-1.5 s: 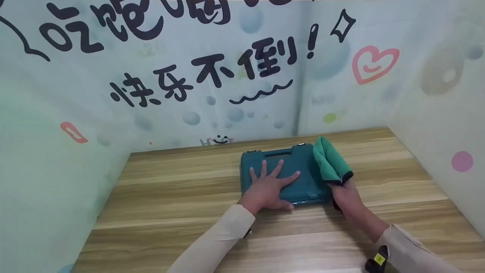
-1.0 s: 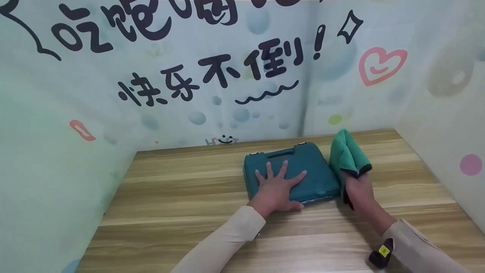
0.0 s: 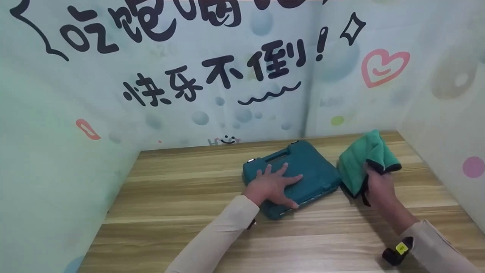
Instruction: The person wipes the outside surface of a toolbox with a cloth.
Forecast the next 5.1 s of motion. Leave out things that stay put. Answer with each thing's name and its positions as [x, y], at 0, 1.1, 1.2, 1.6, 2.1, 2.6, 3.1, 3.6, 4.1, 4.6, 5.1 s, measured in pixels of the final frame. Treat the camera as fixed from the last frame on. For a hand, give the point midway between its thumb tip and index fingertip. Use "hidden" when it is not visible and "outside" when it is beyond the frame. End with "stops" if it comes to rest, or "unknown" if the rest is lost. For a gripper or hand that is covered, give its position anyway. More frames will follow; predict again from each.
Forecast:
green cloth with black trim: [366, 160] [368, 155] [367, 154] [367, 156] [370, 155] [369, 153] [362, 151] [346, 150] [326, 143] [318, 142] [318, 145]
left hand: [298, 185] [297, 188] [299, 188] [306, 182] [290, 191] [296, 190] [306, 190] [306, 188] stops
right hand: [364, 154] [372, 142] [371, 142] [369, 145] [373, 146] [367, 146] [358, 147] [343, 148] [326, 141] [320, 145] [321, 149]

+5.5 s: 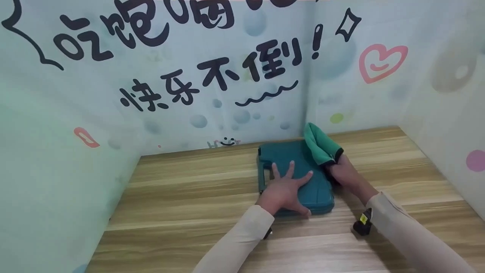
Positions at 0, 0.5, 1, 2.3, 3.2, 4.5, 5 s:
green cloth with black trim: [322, 148] [327, 159] [331, 169] [329, 153] [319, 141] [333, 165] [332, 173]
right hand: [324, 151] [328, 159] [331, 168] [325, 160] [318, 147] [333, 171] [333, 179]

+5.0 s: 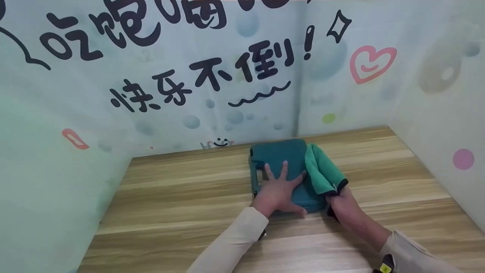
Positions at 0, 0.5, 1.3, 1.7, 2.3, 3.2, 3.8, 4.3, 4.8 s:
teal plastic toolbox: [287, 176] [287, 176] [287, 176] [286, 176] [286, 175] [278, 179] stops
green cloth with black trim: [324, 173] [326, 179] [334, 171] [341, 162] [350, 160] [346, 158] [342, 157] [342, 157] [337, 157]
left hand: [304, 187] [305, 186] [301, 187] [289, 193] [295, 192] [306, 179] [303, 192] [305, 192] [309, 185]
right hand: [326, 179] [325, 185] [334, 171] [340, 163] [345, 158] [340, 157] [337, 160] [336, 159] [332, 158]

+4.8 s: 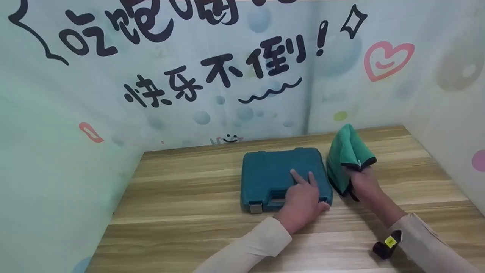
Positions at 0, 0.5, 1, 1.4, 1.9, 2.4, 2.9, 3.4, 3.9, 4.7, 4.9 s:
green cloth with black trim: [348, 155] [342, 154] [333, 146] [326, 141] [328, 144] [333, 156] [339, 170] [339, 169] [334, 156] [325, 142] [325, 142]
left hand: [319, 184] [306, 178] [283, 176] stops
right hand: [342, 157] [339, 157] [328, 149] [322, 145] [323, 151] [329, 161] [336, 172] [335, 171] [328, 161] [320, 146] [319, 146]

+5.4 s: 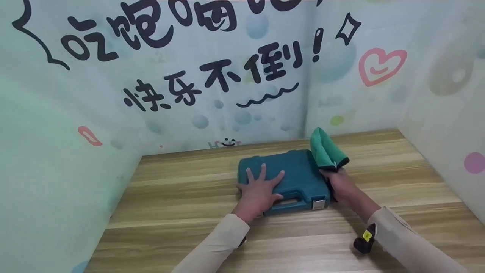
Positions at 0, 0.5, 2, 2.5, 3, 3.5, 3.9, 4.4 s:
green cloth with black trim: [327, 152] [333, 162] [341, 182] [344, 182] [344, 176] [349, 172] [351, 166] [352, 165]
right hand: [321, 158] [325, 166] [334, 184] [337, 182] [338, 176] [341, 171] [344, 166] [345, 164]

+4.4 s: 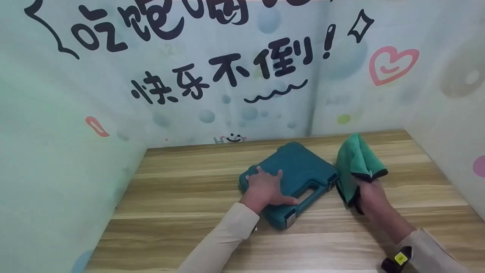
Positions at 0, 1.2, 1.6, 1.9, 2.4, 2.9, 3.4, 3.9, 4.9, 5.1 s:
green cloth with black trim: [358, 165] [354, 161] [348, 160] [346, 158] [344, 155] [343, 153] [340, 150] [336, 149] [330, 154] [330, 158]
left hand: [286, 180] [296, 185] [297, 187] [294, 193] [295, 192] [299, 193] stops
right hand: [352, 163] [348, 162] [343, 161] [342, 161] [341, 155] [340, 153] [335, 151] [331, 148] [323, 158] [324, 163]

